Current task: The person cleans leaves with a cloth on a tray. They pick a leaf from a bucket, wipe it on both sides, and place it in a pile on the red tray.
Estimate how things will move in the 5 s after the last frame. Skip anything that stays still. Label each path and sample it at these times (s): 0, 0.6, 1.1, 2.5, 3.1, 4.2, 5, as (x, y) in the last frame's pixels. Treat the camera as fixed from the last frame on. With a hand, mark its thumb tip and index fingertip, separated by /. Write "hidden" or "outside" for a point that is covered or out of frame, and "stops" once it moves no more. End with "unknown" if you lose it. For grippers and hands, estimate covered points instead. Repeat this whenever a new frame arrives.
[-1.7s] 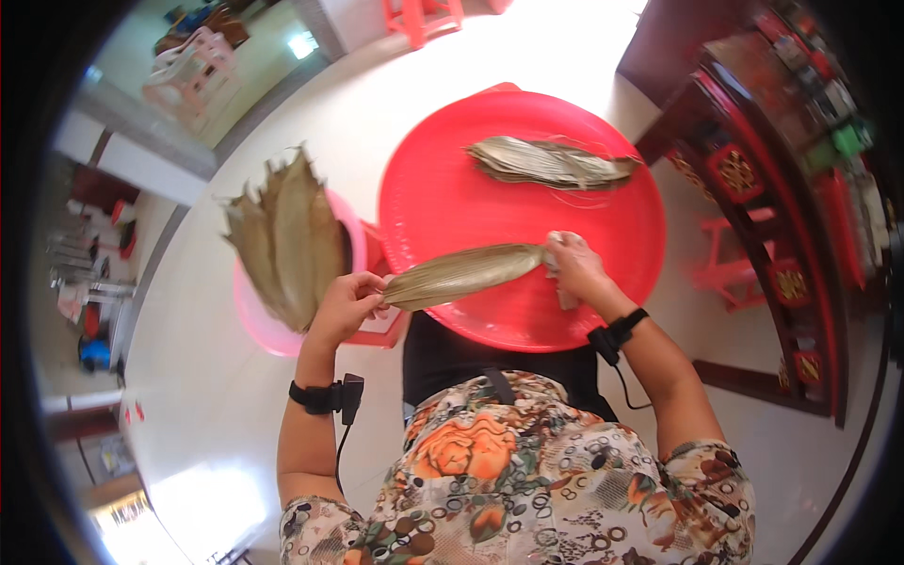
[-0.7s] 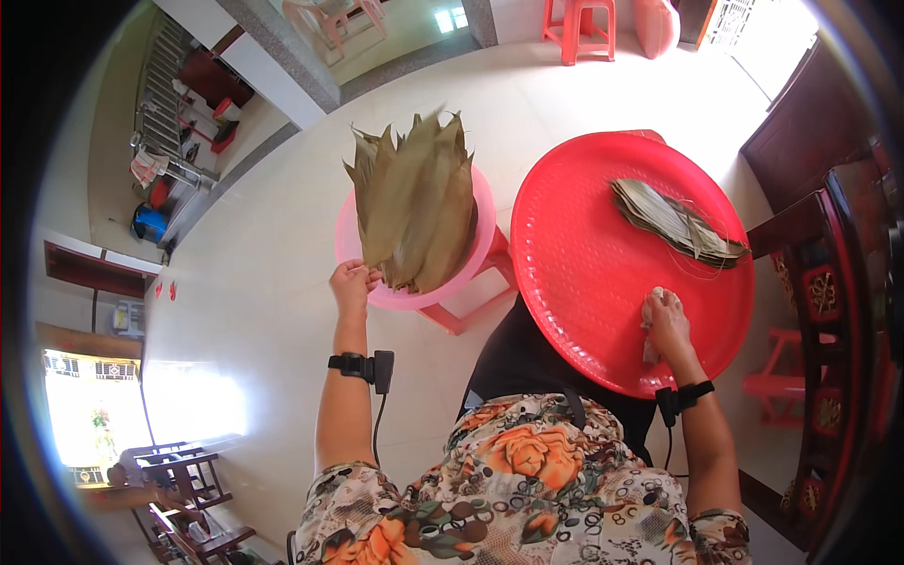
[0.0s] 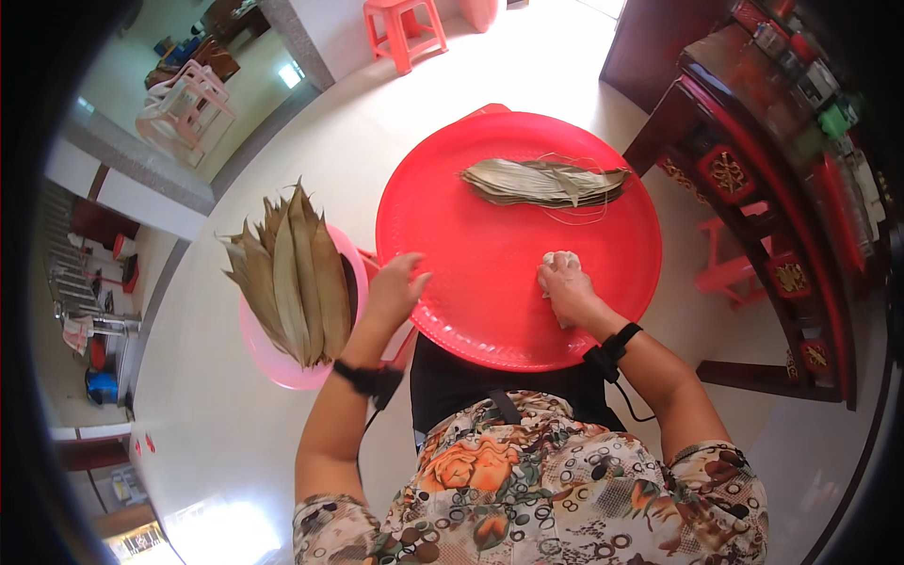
white wiping cloth: (552, 273) (545, 290) (551, 280) (619, 256) (567, 291) (504, 317) (610, 264)
stack of bamboo leaves: (544, 182) (545, 188) (536, 192) (520, 194) stops
left hand: (425, 275)/(416, 256) (486, 218)/(487, 177) (475, 247)/(477, 245) (509, 353)/(499, 320) unknown
right hand: (557, 302)/(547, 275) (543, 320)/(534, 294) (541, 313)/(540, 292) (619, 251)/(617, 236) (579, 299)/(571, 271) (521, 323)/(503, 294) (620, 268)/(611, 244)

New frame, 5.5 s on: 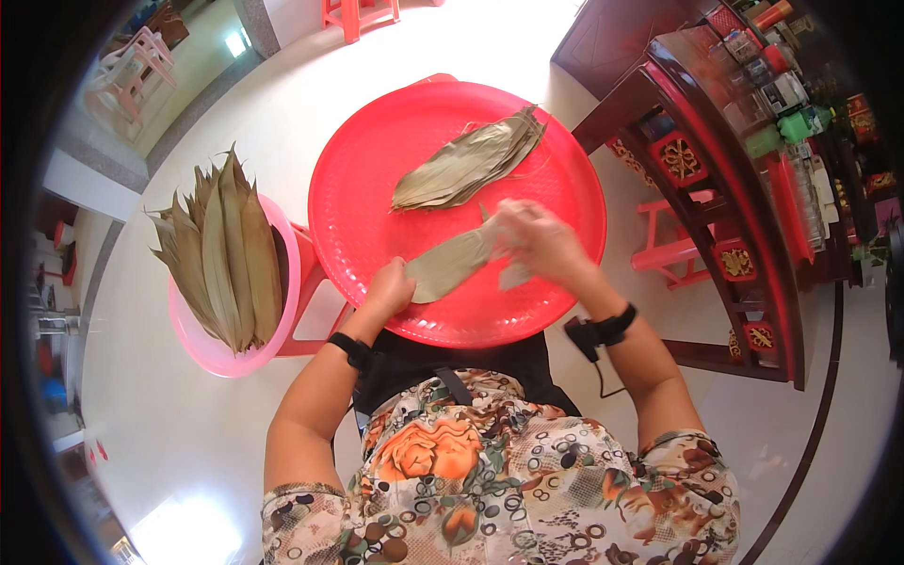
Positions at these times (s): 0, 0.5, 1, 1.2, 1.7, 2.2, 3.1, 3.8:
white wiping cloth: (507, 247) (454, 282) (454, 282) (454, 282) (454, 282) (457, 278) (478, 236) (486, 235)
single bamboo leaf: (452, 261) (472, 254) (477, 254) (479, 255) (483, 255) (477, 258) (450, 259) (456, 262)
left hand: (408, 280)/(403, 270) (415, 283)/(413, 270) (417, 278)/(417, 267) (417, 278)/(417, 265) (416, 274)/(411, 263) (424, 291)/(414, 273) (433, 313)/(426, 281) (430, 314)/(426, 281)
right hand: (517, 248)/(506, 209) (505, 252)/(489, 225) (510, 262)/(496, 233) (510, 258)/(502, 236) (518, 257)/(520, 252) (482, 277)/(476, 232) (487, 258)/(478, 231) (498, 264)/(485, 230)

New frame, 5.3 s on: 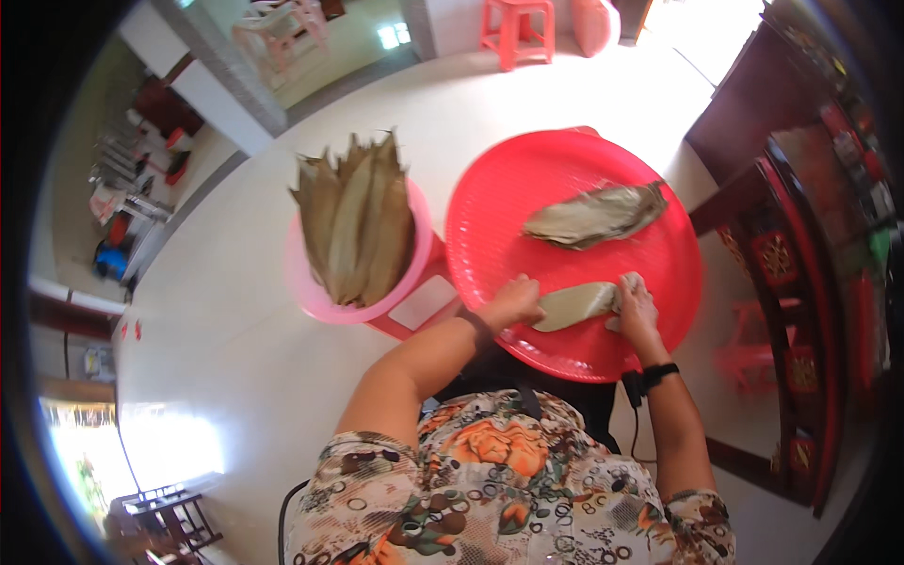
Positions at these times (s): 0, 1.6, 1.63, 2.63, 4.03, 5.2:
white wiping cloth: (621, 299) (610, 298) (608, 298) (605, 295) (538, 311) (655, 293)
single bamboo leaf: (576, 304) (331, 227) (326, 231) (338, 232) stops
single bamboo leaf: hidden hidden hidden (580, 210) (603, 291) (596, 297)
left hand: (534, 314)/(531, 298) (327, 259)/(320, 257) (327, 264)/(318, 262) (516, 239)/(515, 240) (533, 359)/(526, 317) (534, 316)/(531, 309)
right hand: (612, 326)/(621, 277) (601, 330)/(608, 279) (601, 330)/(607, 279) (590, 335)/(604, 282) (561, 341)/(559, 287) (663, 305)/(671, 275)

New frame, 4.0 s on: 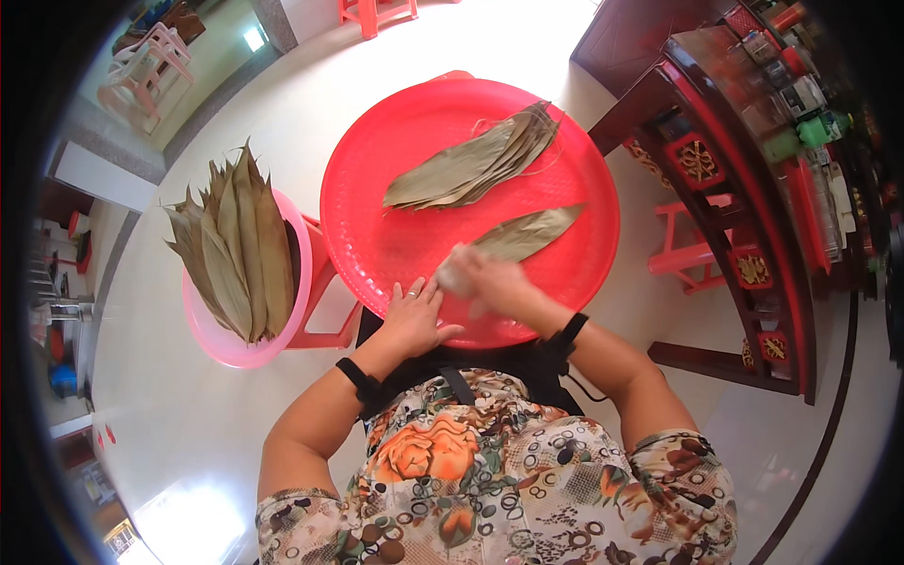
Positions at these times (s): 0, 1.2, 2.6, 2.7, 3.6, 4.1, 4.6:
white wiping cloth: (455, 275) (577, 225) (483, 261) (482, 261) (479, 256) stops
single bamboo leaf: (517, 239) (511, 246) (510, 259) (510, 259) (505, 260) stops
left hand: (461, 331)/(441, 288) (450, 284)/(444, 278) (425, 280)/(422, 275) (424, 279)/(421, 275) (419, 267)/(422, 257) (424, 276)/(426, 271) (411, 278)/(410, 272)
right hand: (486, 301)/(468, 247) (588, 236)/(589, 203) (494, 283)/(483, 243) (493, 283)/(483, 243) (481, 302)/(479, 244) unknown

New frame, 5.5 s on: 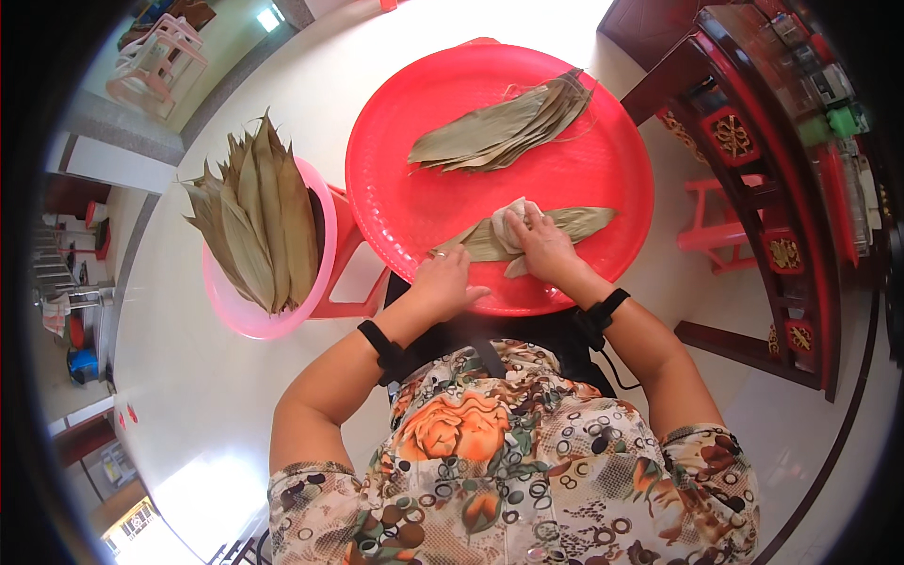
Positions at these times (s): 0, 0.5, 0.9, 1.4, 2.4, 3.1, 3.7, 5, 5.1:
white wiping cloth: (510, 227) (482, 232) (458, 236) (603, 215) (545, 204) (449, 234) (487, 222) (449, 233) (450, 233)
single bamboo leaf: (531, 230) (531, 231) (542, 230) (522, 236) (508, 236) (528, 228) (530, 223) (508, 178) (509, 175)

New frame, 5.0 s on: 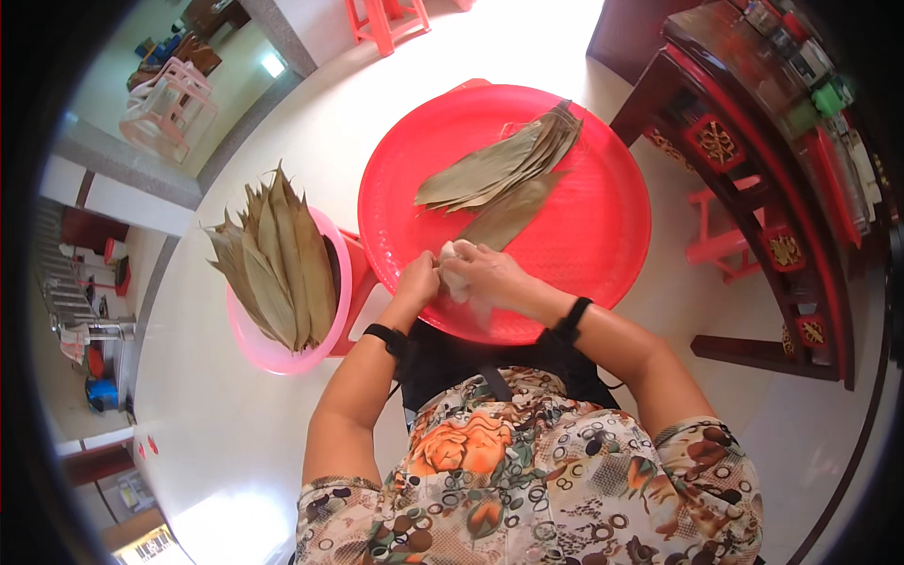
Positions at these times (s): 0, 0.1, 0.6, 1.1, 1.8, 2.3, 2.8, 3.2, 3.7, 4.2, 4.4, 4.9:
white wiping cloth: (455, 273) (457, 272) (457, 282) (525, 245) (504, 261) (504, 260) (504, 259) (502, 256) (496, 258) (514, 281) (573, 277) (488, 260)
single bamboo leaf: (506, 216) (506, 213) (512, 240) (493, 245) (342, 284) (253, 276) (240, 270) (246, 286) stops
single bamboo leaf: hidden hidden hidden hidden hidden hidden hidden hidden (476, 171) (511, 221) (525, 254) (538, 243)
left hand: (435, 273)/(431, 267) (442, 273)/(438, 267) (447, 278)/(440, 269) (441, 277)/(438, 269) (287, 308)/(289, 301) (275, 332)/(279, 339) (277, 321)/(271, 326) (422, 221)/(420, 200) (413, 220)/(411, 219) (460, 267)/(460, 262) (476, 300)/(468, 289) (489, 329)/(472, 289)
right hand: (470, 286)/(450, 263) (471, 288)/(454, 267) (476, 296)/(457, 278) (544, 267)/(517, 235) (523, 273)/(500, 247) unknown

